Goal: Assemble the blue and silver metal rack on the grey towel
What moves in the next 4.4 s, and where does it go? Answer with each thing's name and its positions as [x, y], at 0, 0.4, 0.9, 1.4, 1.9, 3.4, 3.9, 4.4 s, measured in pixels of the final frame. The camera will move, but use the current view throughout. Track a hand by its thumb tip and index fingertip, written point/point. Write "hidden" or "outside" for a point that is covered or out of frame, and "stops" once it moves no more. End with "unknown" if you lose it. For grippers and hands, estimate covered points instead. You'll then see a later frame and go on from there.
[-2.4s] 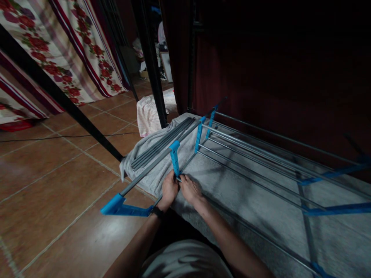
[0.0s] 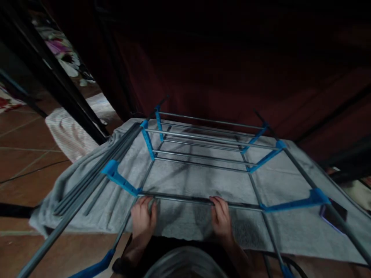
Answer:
left hand: [154, 205]/[153, 197] [185, 203]/[188, 198] [184, 201]/[189, 199] [185, 203]/[189, 200] [187, 206]/[190, 202] [194, 206]/[189, 204] stops
right hand: [214, 210]/[209, 199] [264, 224]/[269, 217] [265, 214]/[264, 207] [263, 214]/[264, 210] [259, 213]/[264, 215] [260, 215]/[262, 214] [262, 223]/[277, 214] [241, 209]/[236, 204]

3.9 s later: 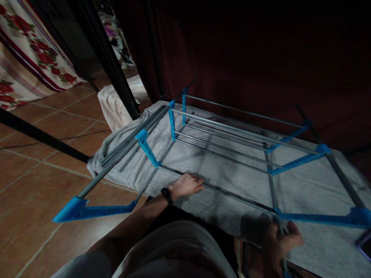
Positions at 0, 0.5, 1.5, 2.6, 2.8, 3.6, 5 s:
blue and silver metal rack: [218, 158] [216, 157] [219, 152] [218, 150] stops
left hand: [205, 189]/[200, 185] [203, 187]/[200, 184] [220, 159]/[224, 156] [228, 159]/[236, 157] [228, 159]/[236, 157] stops
right hand: [272, 225]/[292, 222] [251, 204]/[247, 199] [268, 177]/[273, 172] [268, 173]/[270, 170] [268, 173]/[270, 170] [269, 173]/[271, 171] [265, 172]/[272, 171]

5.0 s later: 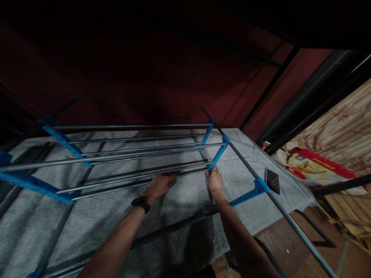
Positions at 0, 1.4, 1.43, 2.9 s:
blue and silver metal rack: [155, 175] [152, 182] stops
left hand: [174, 180]/[178, 174] [165, 185]/[166, 177] [162, 185]/[163, 178] [147, 187]/[144, 185]

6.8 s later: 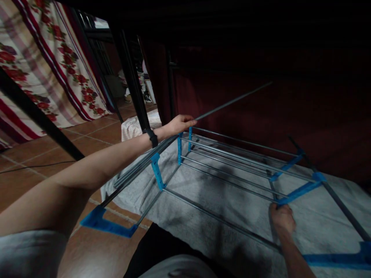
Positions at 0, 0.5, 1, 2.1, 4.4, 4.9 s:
silver metal rod: [194, 120] [230, 130] [237, 175] [214, 195] [213, 203] [213, 205]
left hand: [197, 124]/[193, 127] [231, 132]/[229, 132] [234, 178]/[236, 177] [215, 200]/[218, 198] [226, 217]/[229, 220] [227, 218]/[231, 221]

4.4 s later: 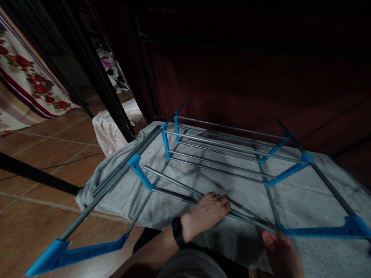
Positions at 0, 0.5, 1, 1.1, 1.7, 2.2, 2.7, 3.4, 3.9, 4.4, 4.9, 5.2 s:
silver metal rod: [208, 198] [207, 198] [207, 186] [207, 185] [203, 176] [199, 173] [203, 177] [205, 185] [209, 179] [208, 163] [212, 159] [212, 159]
left hand: [222, 210]/[225, 213] [223, 211]/[227, 213] [217, 197]/[223, 200] [215, 195]/[221, 197] [219, 185]/[221, 183] [214, 175]/[222, 172] [223, 182]/[224, 178] [227, 188]/[227, 187] [232, 184]/[231, 180] [235, 167]/[233, 165] [241, 165]/[239, 164] [242, 165]/[239, 163]

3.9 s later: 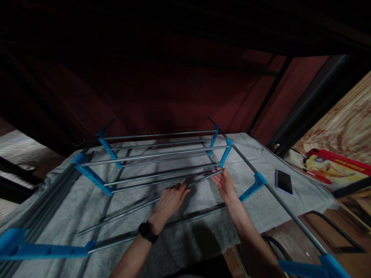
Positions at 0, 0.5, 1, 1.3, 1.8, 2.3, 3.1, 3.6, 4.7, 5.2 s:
silver metal rod: [164, 197] [158, 180] [162, 174] [162, 173] [163, 169] [173, 170] [170, 167] [170, 169] [174, 167] [169, 167]
left hand: [187, 190]/[187, 186] [186, 172]/[185, 171] [190, 168]/[189, 167] [191, 168]/[189, 166] [190, 166]/[189, 166] [190, 167]/[189, 166] [187, 171]/[190, 165] [159, 183]/[164, 176] [69, 172]/[96, 176] [65, 174]/[94, 176]
right hand: [224, 169]/[220, 171] [226, 163]/[228, 157] [222, 160]/[224, 154] [223, 159]/[224, 153] [223, 159]/[224, 154] [223, 160]/[226, 156] [200, 166]/[195, 162] [200, 166]/[195, 162] [201, 166]/[196, 163] [156, 177]/[147, 173]

